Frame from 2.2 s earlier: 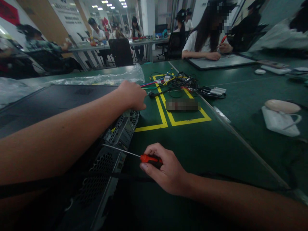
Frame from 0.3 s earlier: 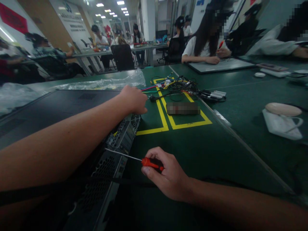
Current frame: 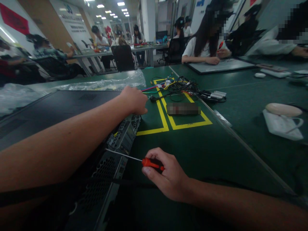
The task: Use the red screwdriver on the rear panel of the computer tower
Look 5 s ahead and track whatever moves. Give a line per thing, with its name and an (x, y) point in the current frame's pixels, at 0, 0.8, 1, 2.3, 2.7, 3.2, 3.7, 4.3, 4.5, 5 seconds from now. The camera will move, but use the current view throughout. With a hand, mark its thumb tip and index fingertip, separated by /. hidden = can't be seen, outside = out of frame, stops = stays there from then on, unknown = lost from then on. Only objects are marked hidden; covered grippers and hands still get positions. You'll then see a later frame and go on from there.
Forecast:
left hand: (147, 109)/(143, 103) (147, 109)/(143, 103) (147, 109)/(143, 103) (142, 109)/(137, 105) (140, 112)/(138, 107) (137, 112)/(140, 107) (138, 113)/(142, 107) (139, 113)/(142, 112) stops

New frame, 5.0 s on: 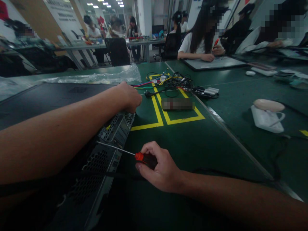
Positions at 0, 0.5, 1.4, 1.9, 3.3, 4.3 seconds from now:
left hand: (133, 109)/(135, 108) (138, 113)/(135, 108) (138, 113)/(134, 109) (138, 113)/(136, 108) (140, 112)/(138, 105) (137, 114)/(135, 107)

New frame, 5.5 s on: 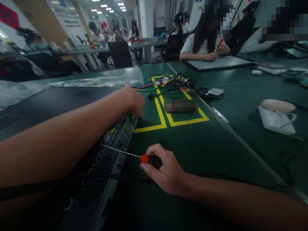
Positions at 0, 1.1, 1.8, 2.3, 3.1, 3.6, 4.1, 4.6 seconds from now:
left hand: (142, 114)/(138, 109) (137, 104)/(140, 103) (137, 104)/(140, 103) (138, 108)/(139, 104) stops
right hand: (141, 165)/(145, 160) (142, 167)/(147, 158) (142, 163)/(146, 158) (143, 161)/(143, 157) (143, 161)/(143, 157) (143, 159)/(142, 158) (141, 165)/(147, 159) (142, 163)/(146, 159)

